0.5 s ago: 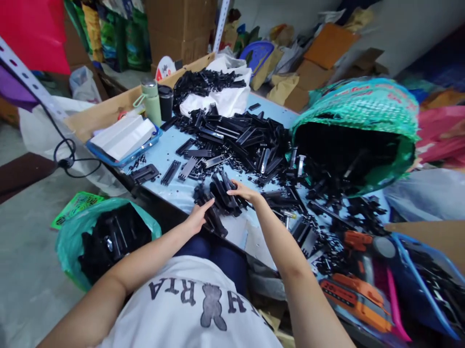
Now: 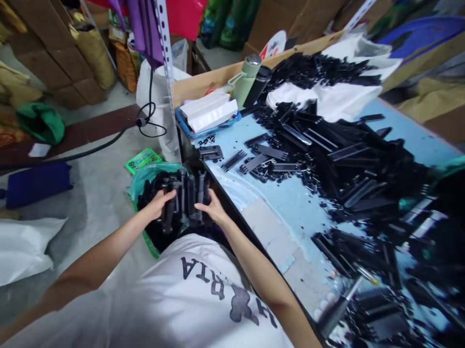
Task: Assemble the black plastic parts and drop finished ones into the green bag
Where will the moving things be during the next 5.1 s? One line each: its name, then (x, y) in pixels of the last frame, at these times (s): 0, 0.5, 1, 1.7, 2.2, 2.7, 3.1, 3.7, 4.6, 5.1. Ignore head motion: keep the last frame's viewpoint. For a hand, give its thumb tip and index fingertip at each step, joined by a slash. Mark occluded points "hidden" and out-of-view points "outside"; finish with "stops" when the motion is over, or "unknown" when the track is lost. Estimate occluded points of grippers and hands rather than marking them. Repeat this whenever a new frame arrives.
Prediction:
black plastic base plate: hidden hidden (259, 158) (298, 221) (296, 238) (298, 249) (298, 252) (313, 259) (321, 275) hidden
short black plastic arm: hidden hidden hidden (262, 171) (289, 219) (285, 226) (283, 228) (303, 242) (297, 262) hidden
left hand: (182, 191)/(182, 189) (179, 190)/(174, 182) (246, 168)/(245, 154) (262, 177)/(263, 174) (285, 221)/(294, 222) (285, 230)/(298, 225) (286, 235)/(288, 229) (303, 245)/(310, 241) (296, 262)/(288, 259) (279, 234)/(279, 227)
right hand: (197, 206)/(202, 189) (194, 208)/(194, 201) (256, 168)/(247, 160) (308, 213)/(295, 209) (295, 242)/(300, 231) (305, 243)/(303, 232) (308, 246)/(305, 235) (314, 255)/(314, 238) (313, 273)/(317, 263) unknown

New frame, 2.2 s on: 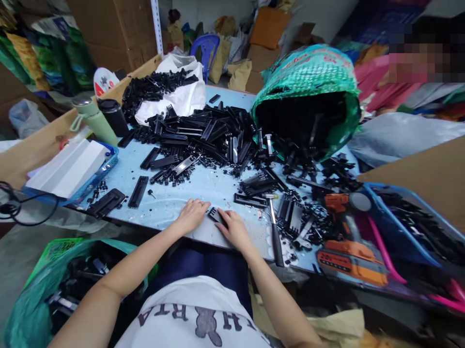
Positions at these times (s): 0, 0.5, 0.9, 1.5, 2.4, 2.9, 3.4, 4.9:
black plastic base plate: (218, 217) (223, 226) (225, 227) (230, 226) (236, 237) outside (312, 218) (223, 224)
short black plastic arm: (203, 208) (204, 216) (205, 219) (217, 220) (221, 241) hidden hidden hidden
left hand: (202, 212)/(208, 207) (206, 220)/(211, 208) (209, 223)/(209, 215) (217, 224)/(221, 214) (221, 242)/(220, 242) (202, 228)/(202, 220) (155, 197)/(154, 190) (198, 201)/(203, 198)
right hand: (219, 221)/(218, 209) (221, 218)/(220, 207) (224, 218)/(223, 208) (227, 224)/(224, 209) (230, 243)/(231, 228) (448, 206)/outside (297, 222)/(304, 208) (222, 204)/(216, 211)

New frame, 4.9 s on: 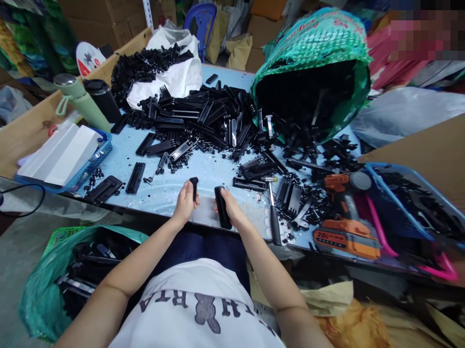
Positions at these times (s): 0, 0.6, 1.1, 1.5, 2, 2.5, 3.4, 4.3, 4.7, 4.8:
black plastic base plate: (222, 207) (223, 200) (217, 197) (219, 204) (205, 201) (204, 202) (202, 204) (206, 203) stops
short black plastic arm: (194, 189) (211, 193) (212, 189) hidden hidden hidden hidden (198, 212) stops
long black plastic strip: hidden hidden hidden hidden (308, 167) (297, 158) (229, 217) (228, 210) stops
left hand: (196, 184)/(201, 182) (212, 195)/(215, 185) (208, 189)/(211, 179) (209, 202)/(223, 198) (213, 206)/(218, 200) (217, 206)/(220, 200) (223, 228)/(221, 205) (182, 185)/(176, 176) (162, 183)/(163, 180) (174, 187)/(174, 183)
right hand: (221, 187)/(215, 195) (219, 199)/(214, 183) (214, 196)/(213, 178) (298, 160)/(299, 158) (306, 164)/(305, 162) (295, 166)/(299, 165) (227, 224)/(233, 221) (229, 215)/(234, 211) (226, 158)/(221, 156) (224, 158)/(220, 157)

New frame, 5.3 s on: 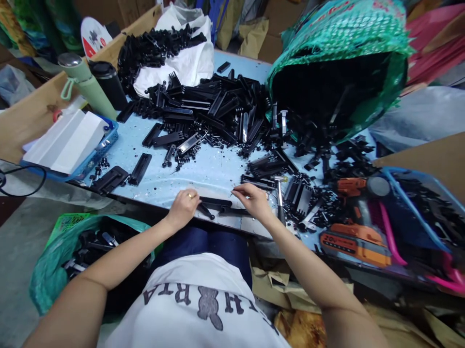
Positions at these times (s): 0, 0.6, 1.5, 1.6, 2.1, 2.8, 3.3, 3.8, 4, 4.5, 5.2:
black plastic base plate: (215, 202) (223, 204) (238, 288) (239, 272) (217, 162) (212, 165) stops
long black plastic strip: (236, 213) (236, 210) (257, 295) (254, 282) hidden hidden hidden hidden hidden hidden hidden
black plastic base plate: hidden hidden hidden hidden (260, 163) (249, 159) (220, 198) (226, 189) (226, 193) (222, 199) (217, 199)
short black plastic arm: hidden hidden hidden hidden hidden hidden (182, 159) (216, 186) (220, 184) hidden hidden
left hand: (199, 201)/(202, 198) (220, 210)/(222, 196) (217, 257)/(222, 262) (219, 260)/(232, 254) (225, 170)/(220, 152) (195, 149)/(188, 143) (187, 163)/(187, 163) (215, 190)/(219, 180) (216, 188)/(219, 177) (211, 189)/(215, 177) (220, 200)/(222, 186)
right hand: (234, 192)/(234, 192) (232, 211)/(234, 201) (265, 271)/(239, 263) (249, 253)/(219, 236) (266, 158)/(258, 154) (248, 162)/(247, 156) (220, 202)/(216, 189) (226, 192)/(220, 178) (226, 192)/(223, 175) (227, 187)/(224, 174) (300, 156)/(299, 152)

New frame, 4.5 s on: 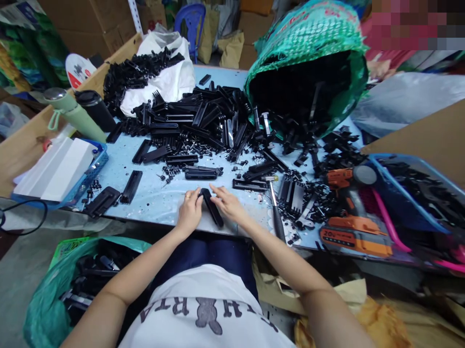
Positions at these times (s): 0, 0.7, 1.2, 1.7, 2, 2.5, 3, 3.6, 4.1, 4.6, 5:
black plastic base plate: (212, 207) (208, 207) (199, 209) (204, 207) (200, 210) (210, 205) (210, 205) (210, 205) (210, 207) (217, 210) (210, 208)
long black plastic strip: hidden (283, 152) (255, 227) (247, 229) (250, 226) (246, 224) (227, 226) (227, 226) (227, 226) (234, 225) (230, 222)
left hand: (201, 198)/(203, 186) (211, 208)/(212, 193) (224, 202)/(220, 191) (224, 221)/(222, 208) (223, 225)/(218, 211) (169, 182)/(169, 178) (192, 198)/(191, 195) (193, 200)/(191, 202) (196, 202)/(200, 198) (211, 214)/(215, 202) (224, 220)/(223, 207)
right hand: (216, 194)/(212, 181) (283, 154)/(283, 151) (238, 226)/(235, 216) (234, 227)/(238, 222) (233, 223)/(236, 218) (239, 212)/(243, 207) (233, 170)/(231, 170) (227, 203)/(227, 205) (227, 205)/(227, 206) (227, 216)/(223, 207) (230, 220)/(225, 207)

